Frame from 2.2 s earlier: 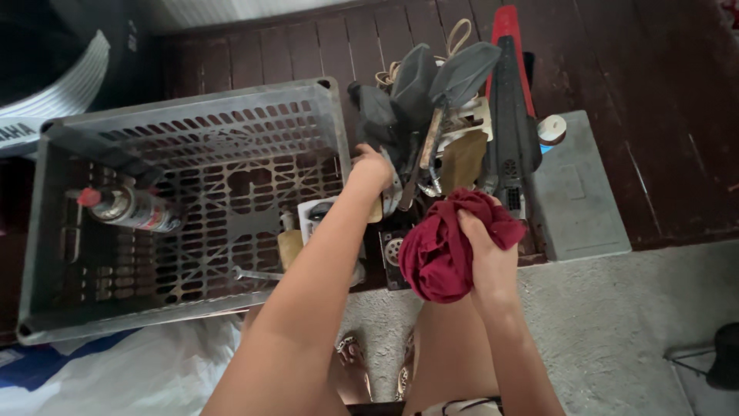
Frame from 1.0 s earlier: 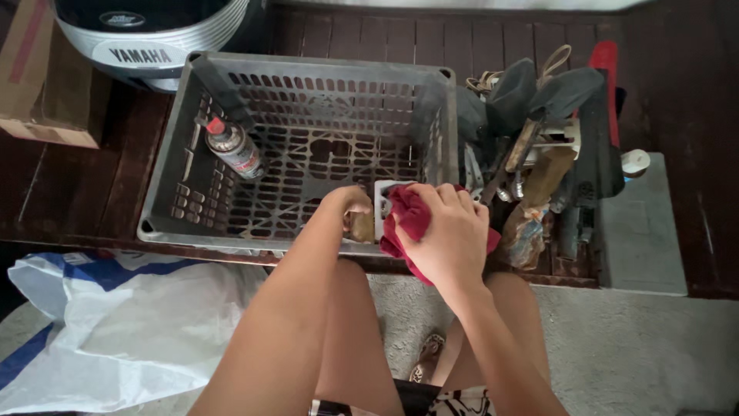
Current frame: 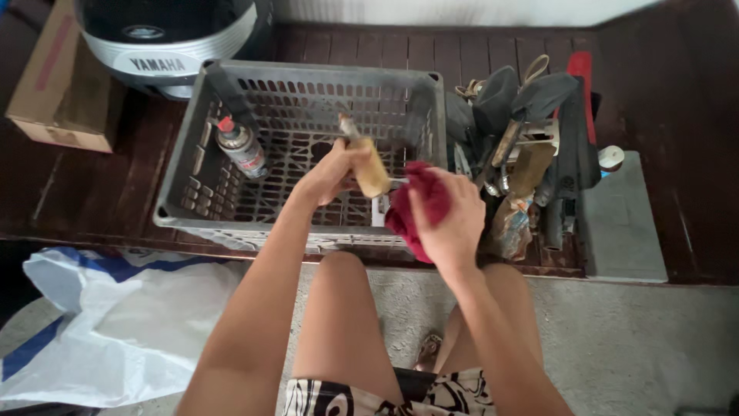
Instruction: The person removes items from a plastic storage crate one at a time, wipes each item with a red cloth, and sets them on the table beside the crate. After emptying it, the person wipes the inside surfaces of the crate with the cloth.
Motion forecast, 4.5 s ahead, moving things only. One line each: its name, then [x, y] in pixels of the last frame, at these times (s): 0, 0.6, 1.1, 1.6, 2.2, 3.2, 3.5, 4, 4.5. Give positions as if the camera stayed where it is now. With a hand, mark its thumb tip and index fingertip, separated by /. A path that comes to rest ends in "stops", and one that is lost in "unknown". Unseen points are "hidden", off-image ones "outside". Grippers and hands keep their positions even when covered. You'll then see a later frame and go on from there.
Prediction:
red cloth: [420, 208] [489, 218] [495, 257] [476, 282] [465, 286] [506, 289] [470, 316] [515, 252] [464, 315]
small yellowish bottle with nozzle: [367, 165] [399, 230] [440, 314] [439, 329] [440, 313] [437, 255] [417, 244] [441, 290] [389, 235]
left hand: [369, 146]/[355, 141] [478, 273]/[473, 240] [467, 298]/[474, 264] [430, 243]/[461, 244] [424, 235]/[448, 231] [428, 220]/[447, 218] [381, 216]/[417, 206] [426, 237]/[440, 231] [351, 185]/[391, 201]
right hand: [415, 192]/[428, 176] [485, 225]/[510, 169] [492, 262]/[492, 225] [464, 284]/[471, 249] [453, 271]/[468, 242] [490, 285]/[503, 244] [443, 315]/[463, 283] [508, 230]/[516, 208] [448, 311]/[463, 283]

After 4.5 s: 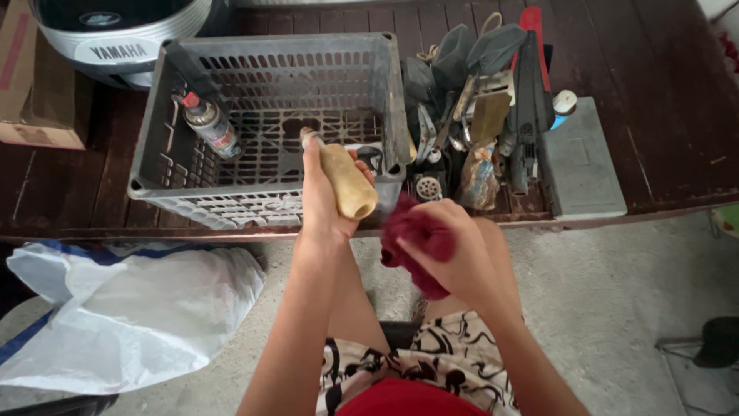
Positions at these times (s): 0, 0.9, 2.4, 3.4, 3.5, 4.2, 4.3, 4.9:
red cloth: [418, 245] [413, 226] [427, 211] [440, 221] [426, 231] [549, 207] [538, 208] [516, 199]
small yellowish bottle with nozzle: [345, 180] [358, 185] [391, 274] [395, 213] [405, 175] [462, 183] [462, 168] [406, 141]
left hand: [307, 139]/[349, 153] [326, 170]/[364, 172] [406, 231]/[417, 228] [361, 158]/[397, 175] [379, 152]/[409, 170] [461, 181]/[441, 158] [459, 159]/[435, 134] [419, 141]/[394, 120]
right hand: [403, 243]/[416, 216] [402, 223]/[414, 202] [408, 211]/[411, 179] [424, 216]/[437, 196] [408, 223]/[420, 191] [586, 182]/[575, 173] [571, 184]/[561, 173] [538, 174]/[531, 166]

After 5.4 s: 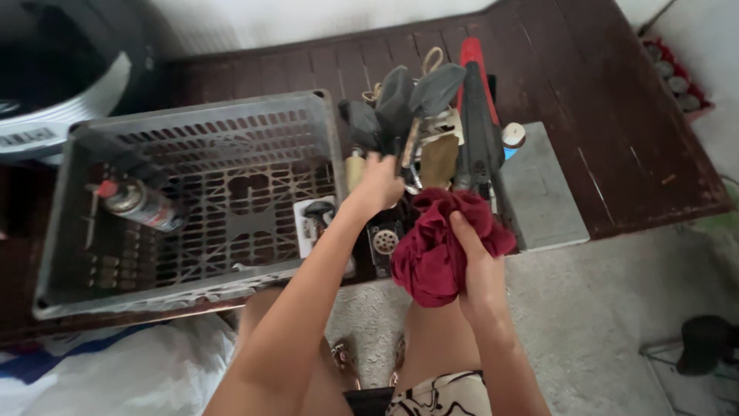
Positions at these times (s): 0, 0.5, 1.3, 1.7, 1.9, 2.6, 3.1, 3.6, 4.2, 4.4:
red cloth: [445, 245] [297, 247] [241, 284] [238, 283] [239, 294] [420, 208] [312, 215] [402, 197] [329, 248] [332, 244]
spray can with red nozzle: [141, 205] [141, 205] [126, 216] [167, 209] [177, 216] [288, 228] [304, 231] [321, 223] [310, 226] [312, 227]
left hand: [398, 182]/[391, 160] [257, 192]/[266, 185] [150, 205]/[91, 206] [183, 205]/[138, 193] [193, 213]/[154, 193] [309, 241]/[273, 181] [347, 251]/[299, 170] [344, 245]/[310, 194] [355, 260]/[311, 197] [352, 253]/[311, 197]
right hand: [456, 220]/[454, 204] [278, 240]/[298, 205] [211, 288]/[233, 270] [211, 290]/[225, 271] [218, 295]/[228, 269] [453, 180]/[450, 134] [290, 227]/[300, 180] [378, 190]/[381, 143] [324, 264]/[291, 230] [330, 256]/[307, 228]

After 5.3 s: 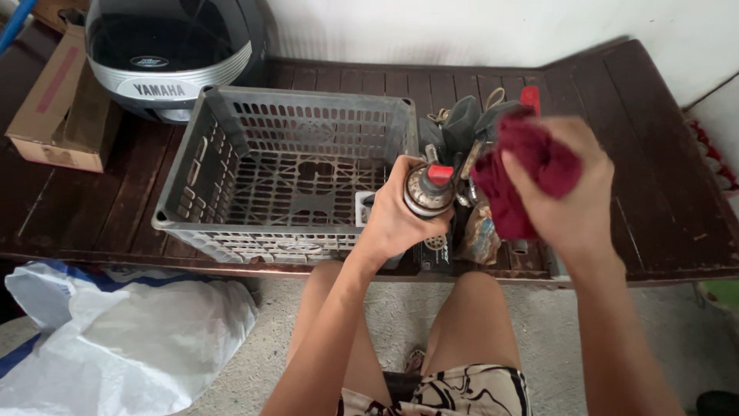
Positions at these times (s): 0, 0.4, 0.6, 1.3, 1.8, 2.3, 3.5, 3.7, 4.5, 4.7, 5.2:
red cloth: [520, 171] [471, 205] [487, 201] [502, 171] [440, 242] [430, 237] [459, 199] [463, 199] [443, 281] [468, 247] [440, 283]
spray can with red nozzle: [427, 196] [417, 192] [414, 188] [412, 189] [411, 189] [408, 182] [413, 190] [414, 187] [384, 173] [386, 172] [381, 179]
left hand: [450, 214]/[428, 169] [432, 211]/[425, 155] [433, 208]/[422, 151] [433, 210]/[427, 165] [435, 206]/[426, 163] [432, 201]/[420, 160] [437, 223]/[436, 161] [439, 215]/[437, 158] [388, 141]/[398, 143] [390, 135]/[403, 143] [375, 135]/[393, 146]
right hand: [504, 160]/[515, 133] [466, 181]/[464, 156] [482, 174]/[486, 156] [503, 158]/[502, 138] [431, 225]/[434, 202] [427, 221]/[438, 195] [447, 191]/[467, 169] [449, 186]/[465, 162] [427, 272]/[437, 249] [450, 231]/[463, 207] [427, 270]/[435, 251]

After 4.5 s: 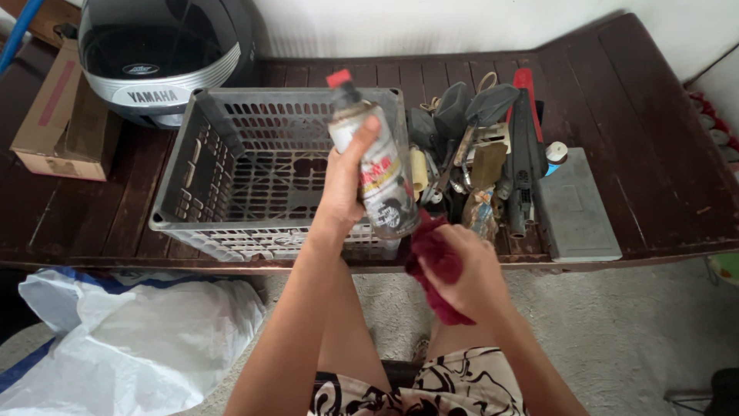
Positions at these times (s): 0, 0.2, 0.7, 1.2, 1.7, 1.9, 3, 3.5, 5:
red cloth: [436, 266] [457, 231] [432, 268] [441, 275] [398, 239] [424, 277] [431, 181] [398, 255] [439, 226]
spray can with red nozzle: [373, 162] [374, 160] [370, 168] [379, 169] [378, 158] [357, 165] [404, 209] [382, 176] [397, 212]
left hand: [374, 129]/[386, 131] [375, 123]/[391, 131] [360, 124]/[381, 134] [345, 152]/[408, 160] [363, 165]/[387, 159] [335, 155]/[371, 153] [385, 181]/[410, 176] [350, 169]/[387, 164] [358, 184]/[410, 192]
right hand: [420, 258]/[430, 235] [439, 215]/[452, 192] [419, 255]/[427, 236] [428, 249]/[437, 219] [391, 252]/[396, 214] [415, 274]/[419, 246] [414, 174]/[422, 147] [389, 247]/[389, 223] [433, 226]/[435, 198]

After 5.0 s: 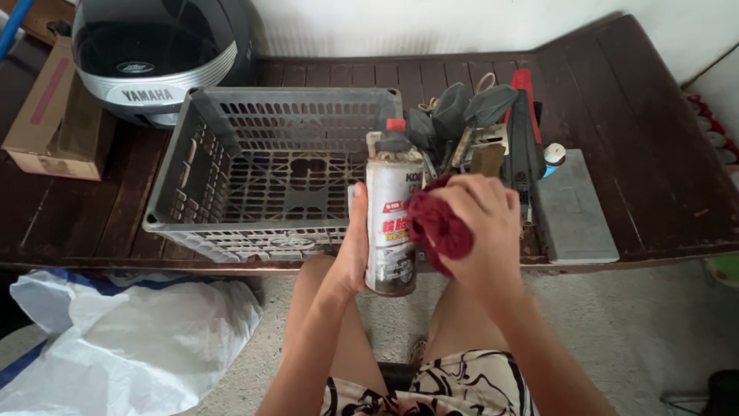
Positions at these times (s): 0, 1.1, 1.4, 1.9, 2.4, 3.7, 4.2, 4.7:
red cloth: [436, 228] [404, 250] [417, 225] [400, 275] [443, 216] [439, 236] [457, 199] [428, 264]
spray can with red nozzle: [394, 214] [386, 193] [394, 208] [384, 194] [403, 217] [403, 224] [406, 242] [375, 210]
left hand: [355, 185]/[407, 193] [355, 185]/[401, 187] [368, 192]/[408, 195] [347, 178]/[394, 181] [371, 196]/[415, 197] [378, 198]/[408, 205] [410, 220]/[416, 216] [364, 188]/[386, 186]
right hand: [430, 227]/[433, 200] [392, 253]/[400, 225] [395, 216]/[406, 196] [389, 276]/[396, 251] [426, 189]/[440, 174] [418, 207]/[440, 190] [439, 175]/[455, 164] [417, 246]/[430, 230]

